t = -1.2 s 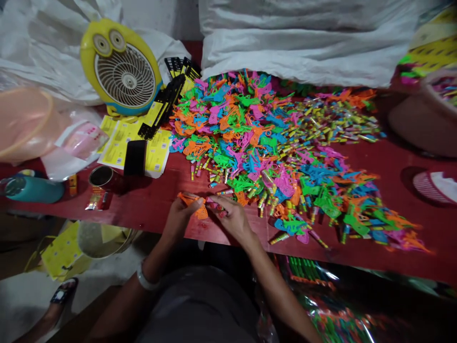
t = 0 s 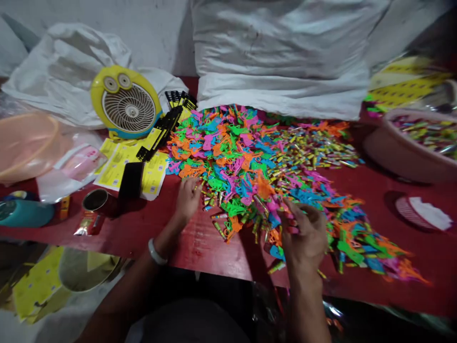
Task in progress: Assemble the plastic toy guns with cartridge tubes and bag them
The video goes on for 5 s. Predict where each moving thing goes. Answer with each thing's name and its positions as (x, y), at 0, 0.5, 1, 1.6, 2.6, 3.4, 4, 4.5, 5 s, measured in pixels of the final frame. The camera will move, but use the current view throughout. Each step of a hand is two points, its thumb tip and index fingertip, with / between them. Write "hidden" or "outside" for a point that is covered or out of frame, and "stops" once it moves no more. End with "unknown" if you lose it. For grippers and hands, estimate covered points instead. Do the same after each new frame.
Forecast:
orange toy gun: (191, 172) (185, 190) (185, 218) (192, 223) (193, 228) hidden hidden hidden hidden
handful of foil cartridge tubes: (288, 217) (216, 218) (206, 227) (214, 227) (209, 242) (223, 226) (212, 208) (208, 212) (203, 215)
left hand: (200, 186)/(201, 182) (187, 190)/(183, 195) (194, 213)/(193, 215) (202, 221)/(199, 220) (204, 225)/(199, 226) (196, 191)/(191, 180) (192, 208)/(186, 197) (187, 199)/(190, 197) (184, 201)/(182, 201)
right hand: (283, 213)/(282, 202) (205, 216)/(205, 214) (204, 230)/(199, 221) (206, 227)/(202, 219) (210, 240)/(203, 229) (225, 223)/(217, 208) (205, 205)/(201, 202) (200, 209)/(201, 210) (191, 216)/(193, 215)

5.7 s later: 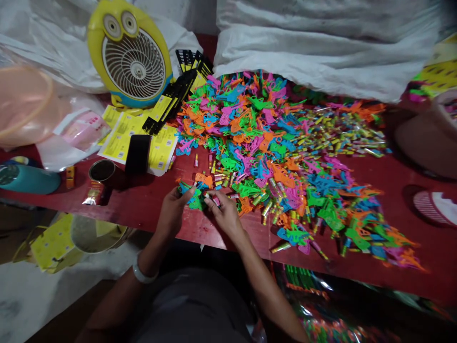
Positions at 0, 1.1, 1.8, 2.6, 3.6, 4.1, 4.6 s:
green toy gun: (192, 196) (254, 170) hidden hidden hidden hidden hidden
blue toy gun: hidden hidden (199, 186) (196, 199) (204, 197) (256, 171) hidden
orange toy gun: (204, 179) (204, 179) (204, 179) (204, 179) (204, 179) (209, 185) (214, 190)
handful of foil cartridge tubes: (214, 200) (277, 186) (212, 204) (210, 203) hidden hidden hidden
left hand: (197, 189)/(196, 190) (211, 185)/(203, 180) (205, 190)/(201, 192) (203, 194)/(202, 194) (210, 190)/(206, 193) unknown
right hand: (206, 198)/(204, 195) (268, 185)/(266, 175) (205, 202)/(202, 201) (200, 205)/(202, 204) (208, 203)/(211, 205) (276, 180)/(278, 173) (219, 195)/(216, 193)

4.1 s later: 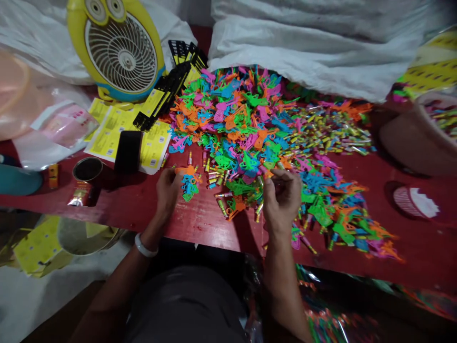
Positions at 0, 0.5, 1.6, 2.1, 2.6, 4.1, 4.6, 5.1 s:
orange toy gun: (200, 182) (208, 189) (198, 202) (201, 208) (203, 223) hidden hidden hidden
green toy gun: (189, 187) (189, 187) (189, 187) (189, 187) (189, 187) (195, 205) stops
right hand: (269, 178)/(271, 171) (213, 193)/(210, 191) (207, 198)/(205, 191) (205, 201)/(197, 197) (206, 215)/(198, 212) (207, 213)/(203, 203) (206, 208)/(201, 201) (205, 206)/(200, 201)

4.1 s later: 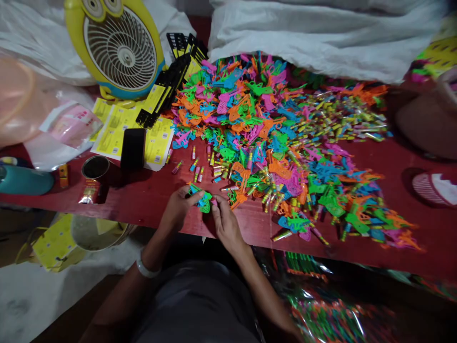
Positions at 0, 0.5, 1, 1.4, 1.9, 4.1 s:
green toy gun: (201, 199) (201, 200) (202, 199) (198, 199) (285, 173) hidden
left hand: (206, 193)/(201, 195) (210, 194)/(202, 197) (208, 194)/(202, 197) (205, 192)/(198, 195) (192, 213)/(195, 201) unknown
right hand: (214, 207)/(209, 197) (213, 202)/(207, 195) (212, 200)/(206, 195) (207, 204)/(202, 197) (268, 188)/(279, 166) (176, 150)/(179, 157)

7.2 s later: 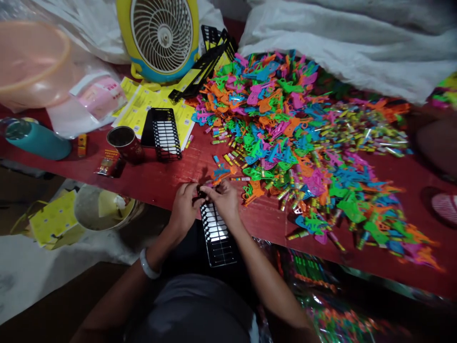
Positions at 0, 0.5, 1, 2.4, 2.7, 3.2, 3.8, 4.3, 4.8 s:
black slotted plastic rack: (216, 232) (214, 232) (216, 226) (218, 224) (217, 224) (220, 221) (218, 204) (228, 211) (230, 212)
orange toy gun with tube: (221, 177) (213, 177) (212, 176) (200, 181) (200, 180) (200, 182) (192, 188) stops
green toy gun with tube: hidden hidden hidden (230, 187) (236, 185) (220, 177) (204, 182) (202, 183) (199, 182)
left hand: (201, 197)/(201, 186) (201, 185)/(204, 182) (207, 186)/(201, 190) (199, 190)/(192, 193) (198, 190)/(192, 194) (198, 191)/(192, 194) (195, 197)/(192, 196) stops
right hand: (200, 185)/(209, 187) (202, 188)/(204, 187) (212, 205)/(212, 199) (236, 196)/(237, 198) (224, 185)/(222, 181) (218, 181)/(211, 176) (251, 185)/(239, 177) (204, 181)/(196, 177) (204, 179)/(198, 176)

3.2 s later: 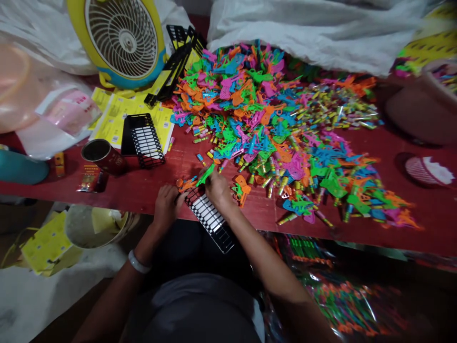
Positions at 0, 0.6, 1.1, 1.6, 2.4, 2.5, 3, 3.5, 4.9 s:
black slotted plastic rack: (211, 219) (208, 203) (218, 208) (220, 208) (214, 206) (213, 206) (226, 214) (220, 210) (218, 203)
orange toy gun with tube: (186, 184) (179, 191) (176, 193) (177, 193) hidden hidden hidden hidden hidden
green toy gun with tube: (206, 175) (190, 183) (188, 184) (185, 184) (192, 184) (193, 184) (194, 184) (192, 182) (186, 172)
orange toy gun with tube: (241, 190) (241, 190) (241, 190) (241, 190) (248, 169) (256, 175) (203, 193) (192, 196) hidden
right hand: (204, 180)/(197, 176) (235, 179)/(223, 173) (189, 182)/(181, 180) (189, 181)/(183, 179) (251, 179)/(248, 176) (238, 186)/(236, 184) (192, 202)/(194, 202) (185, 204)/(186, 202) (181, 200)/(175, 193)

